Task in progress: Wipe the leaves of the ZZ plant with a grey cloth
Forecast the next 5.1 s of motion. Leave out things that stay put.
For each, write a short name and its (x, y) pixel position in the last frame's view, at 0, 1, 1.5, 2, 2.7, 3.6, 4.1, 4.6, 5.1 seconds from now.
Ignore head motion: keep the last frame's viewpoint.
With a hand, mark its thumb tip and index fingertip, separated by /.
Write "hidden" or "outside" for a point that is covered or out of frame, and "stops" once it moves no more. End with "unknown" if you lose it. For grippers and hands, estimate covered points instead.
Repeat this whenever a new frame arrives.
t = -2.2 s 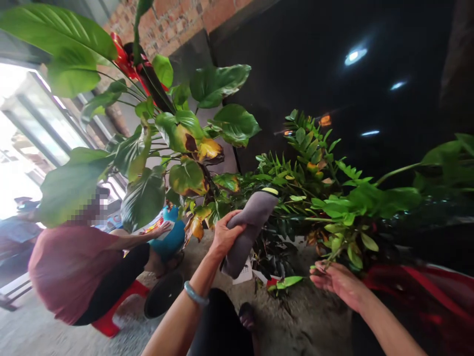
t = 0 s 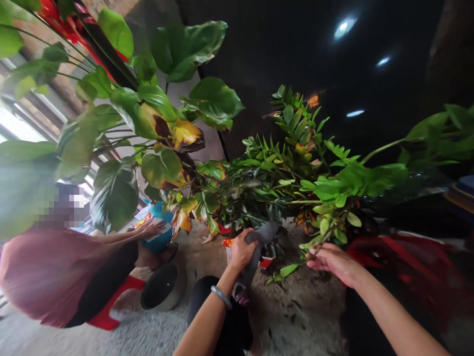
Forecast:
grey cloth: (254, 252) (264, 239) (252, 223) (241, 229) (226, 231) (206, 238) (227, 250) (230, 254) (248, 228)
left hand: (254, 243)/(255, 231) (258, 231)/(261, 218) (250, 214)/(254, 202) (238, 221)/(242, 211) (223, 229)/(230, 218) (203, 228)/(208, 217) (223, 241)/(232, 225) (224, 244)/(231, 229) (244, 220)/(248, 206)
right hand: (305, 251)/(309, 250) (307, 257)/(311, 256) (307, 254)/(310, 254) (310, 251)/(309, 250) (312, 245)/(310, 243) (316, 240)/(308, 238) (319, 244)/(312, 238) (318, 245)/(308, 240) (316, 245)/(307, 240)

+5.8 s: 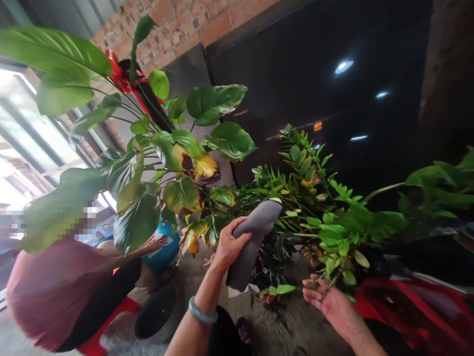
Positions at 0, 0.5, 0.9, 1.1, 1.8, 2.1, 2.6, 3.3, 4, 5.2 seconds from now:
grey cloth: (252, 239) (227, 234) (216, 276) (221, 244) (233, 256) (249, 305) (268, 288) (267, 245) (258, 260) (236, 300)
left hand: (249, 235)/(250, 221) (221, 228)/(220, 215) (220, 256)/(222, 247) (221, 234)/(215, 220) (230, 248)/(226, 235) (249, 294)/(253, 281) (265, 281)/(267, 263) (263, 237)/(265, 221) (263, 251)/(263, 238) (235, 286)/(239, 266)
right hand: (320, 280)/(312, 277) (317, 279)/(311, 278) (319, 283)/(313, 280) (316, 280)/(312, 278) (317, 282)/(313, 279) (321, 283)/(315, 280) (308, 287)/(310, 289) (317, 281)/(308, 276) stops

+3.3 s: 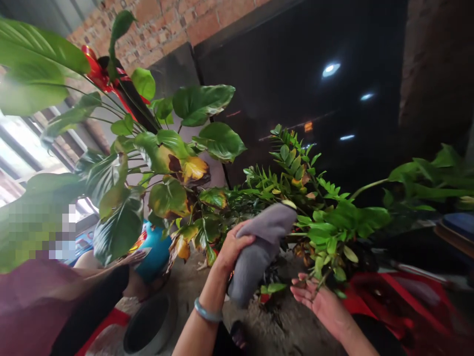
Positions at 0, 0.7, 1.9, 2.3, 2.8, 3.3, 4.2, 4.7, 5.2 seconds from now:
grey cloth: (259, 247) (251, 262) (229, 306) (226, 294) (227, 266) (243, 249) (263, 260) (243, 266) (214, 274)
left hand: (255, 239)/(257, 223) (256, 253)/(256, 239) (227, 291)/(232, 270) (231, 273)/(228, 261) (228, 256)/(223, 242) (242, 244)/(238, 228) (263, 248)/(264, 229) (243, 256)/(244, 237) (211, 262)/(213, 243)

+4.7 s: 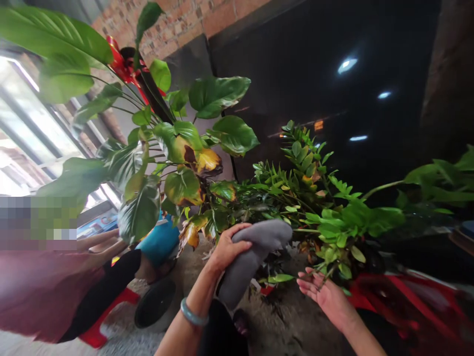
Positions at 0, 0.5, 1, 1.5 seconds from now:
grey cloth: (250, 255) (223, 260) (228, 285) (236, 270)
left hand: (251, 246)/(252, 229) (221, 249)/(222, 232) (230, 266)/(230, 249) (232, 252)/(226, 237)

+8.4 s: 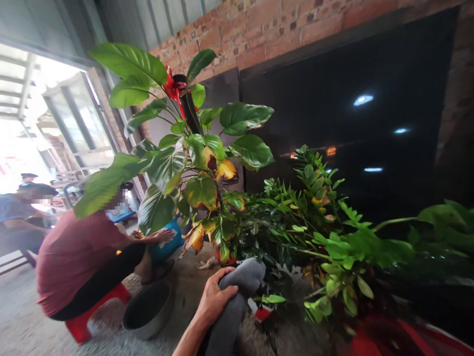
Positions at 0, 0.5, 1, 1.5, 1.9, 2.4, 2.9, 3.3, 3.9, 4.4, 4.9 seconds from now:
grey cloth: (236, 299) (228, 305) (230, 270) (245, 278) (255, 286) (260, 290) (271, 286) (273, 300) (259, 297) (234, 286) (228, 303)
left hand: (235, 288)/(238, 273) (230, 284)/(232, 270) (226, 256)/(221, 240) (242, 261)/(238, 246) (252, 275)/(251, 258) (255, 280)/(255, 261) (266, 276)/(270, 256) (267, 295)/(280, 280) (249, 291)/(260, 273) (225, 278)/(237, 261) (227, 291)/(237, 276)

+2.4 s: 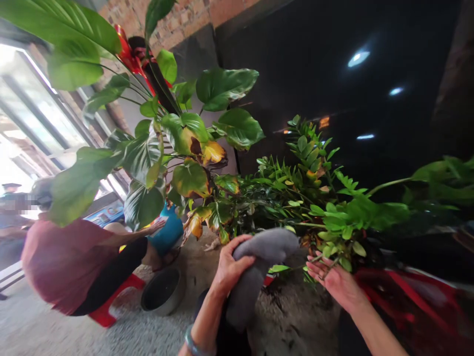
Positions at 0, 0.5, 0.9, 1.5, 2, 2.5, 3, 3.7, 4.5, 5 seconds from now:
grey cloth: (259, 267) (270, 262) (274, 273) (260, 272) (235, 266) (232, 281) (234, 272) (233, 242) (264, 242) (275, 239)
left hand: (254, 259)/(253, 241) (264, 253)/(267, 234) (267, 269)/(279, 254) (250, 269)/(259, 251) (225, 261)/(235, 244) (229, 271)/(237, 256) (235, 262)/(241, 246) (232, 231)/(231, 215) (266, 243)/(268, 225) (269, 249)/(280, 232)
right hand: (326, 257)/(318, 254) (327, 259)/(320, 256) (326, 261)/(321, 257) (325, 262)/(317, 256) (331, 266)/(325, 263) (335, 267)/(327, 266) (335, 267)/(327, 265) (338, 268)/(332, 268) (331, 269)/(321, 264) (331, 268)/(324, 265)

